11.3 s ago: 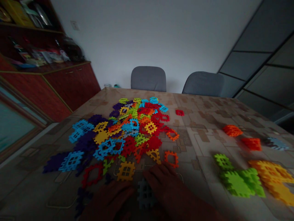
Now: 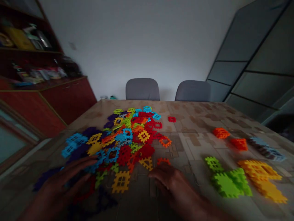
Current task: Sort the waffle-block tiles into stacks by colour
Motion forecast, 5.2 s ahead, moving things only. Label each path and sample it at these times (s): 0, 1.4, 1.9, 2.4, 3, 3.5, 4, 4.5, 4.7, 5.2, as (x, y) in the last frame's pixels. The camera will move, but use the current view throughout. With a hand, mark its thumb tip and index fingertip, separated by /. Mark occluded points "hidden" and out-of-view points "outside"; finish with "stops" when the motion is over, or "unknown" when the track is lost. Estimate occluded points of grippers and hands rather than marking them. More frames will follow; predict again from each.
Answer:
yellow four-pane window tile: (121, 182) (121, 182) (117, 204) (123, 182) (125, 176) stops
light blue square frame tile: hidden hidden hidden (92, 165) (116, 211) (130, 215) (125, 209) stops
light blue square frame tile: hidden hidden hidden hidden (90, 164) (90, 164) (90, 164) (91, 162) (92, 163) (102, 176)
light blue square frame tile: (113, 155) (113, 155) (113, 155) (113, 155) (113, 155) (113, 155) (113, 155) (111, 156) (115, 157) (154, 204)
left hand: (90, 179)/(96, 164) (97, 160)/(103, 149) (103, 163)/(104, 156) (100, 163)/(97, 165) (111, 212)/(124, 194) outside/(136, 192) (101, 161)/(103, 149) (98, 166)/(103, 145) (99, 168)/(104, 145) (114, 202)/(134, 184)
right hand: (159, 185)/(146, 183) (147, 173)/(143, 177) (133, 207)/(132, 196) (133, 189)/(130, 183) (142, 176)/(138, 182) (141, 179)/(137, 187) (143, 176)/(137, 182) (113, 168)/(111, 150) (115, 165)/(115, 158) (154, 195)/(160, 210)

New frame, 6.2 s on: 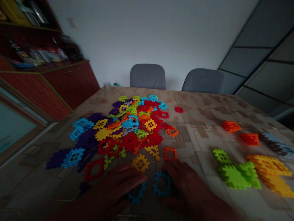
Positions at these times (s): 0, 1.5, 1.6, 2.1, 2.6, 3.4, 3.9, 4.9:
light blue square frame tile: (137, 192) (151, 186) (150, 186) (151, 189) (152, 188) (167, 184) (161, 184) (163, 187)
light blue square frame tile: (136, 189) (151, 184) (150, 185) (151, 187) (152, 187) (167, 183) (161, 183) hidden
light blue square frame tile: (162, 184) (167, 178) (162, 182) (152, 187) (152, 186) (167, 182) (161, 182) hidden
light blue open-centre tile: (133, 120) (133, 120) (133, 120) (133, 120) (133, 120) (133, 120) (133, 120) (163, 183)
left hand: (123, 195)/(145, 179) (144, 199)/(147, 166) (136, 186)/(142, 167) (87, 148)/(91, 137) (77, 153)/(79, 141) (80, 156)/(84, 149) (123, 135)/(126, 126) (171, 217)/(164, 165)
right hand: (168, 202)/(161, 171) (176, 190)/(164, 165) (169, 197)/(160, 172) (153, 207)/(145, 171) (154, 200)/(144, 172) (165, 199)/(158, 173) (161, 199)/(156, 173) (170, 167)/(167, 170)

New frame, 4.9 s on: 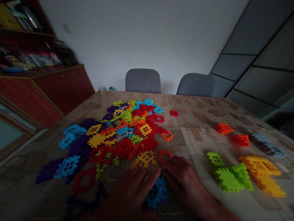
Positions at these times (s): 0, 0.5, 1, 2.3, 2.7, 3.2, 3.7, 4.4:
light blue waffle tile: (123, 131) (123, 131) (123, 131) (127, 132) (125, 138) (128, 139) (120, 138) (102, 159)
left hand: outside/(158, 171) (132, 197)/(143, 180) (135, 200)/(147, 179) (128, 134)/(130, 129) (128, 143)/(132, 137) (126, 145)/(132, 135) (120, 140)/(116, 141) (106, 157)/(114, 150)
right hand: (164, 173)/(161, 177) (151, 215)/(149, 178) (156, 209)/(150, 183) (151, 204)/(147, 177) (155, 201)/(148, 179) (155, 194)/(148, 178) (159, 189)/(150, 178) (159, 187)/(150, 177)

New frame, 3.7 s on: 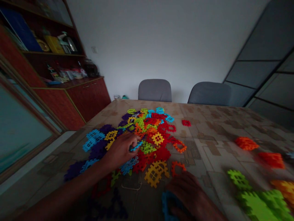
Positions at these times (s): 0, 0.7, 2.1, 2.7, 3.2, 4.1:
light blue waffle tile: (136, 146) (121, 165) (175, 205) (174, 206) (175, 207) (175, 208)
left hand: (134, 148)/(132, 148) (123, 163)/(130, 157) (162, 213)/(171, 185) outside/(160, 204) (164, 213)/(163, 201) outside/(170, 200)
right hand: (174, 206)/(165, 191) (174, 203)/(164, 190) (188, 213)/(178, 188) outside/(169, 197) outside/(165, 189) (173, 213)/(164, 193)

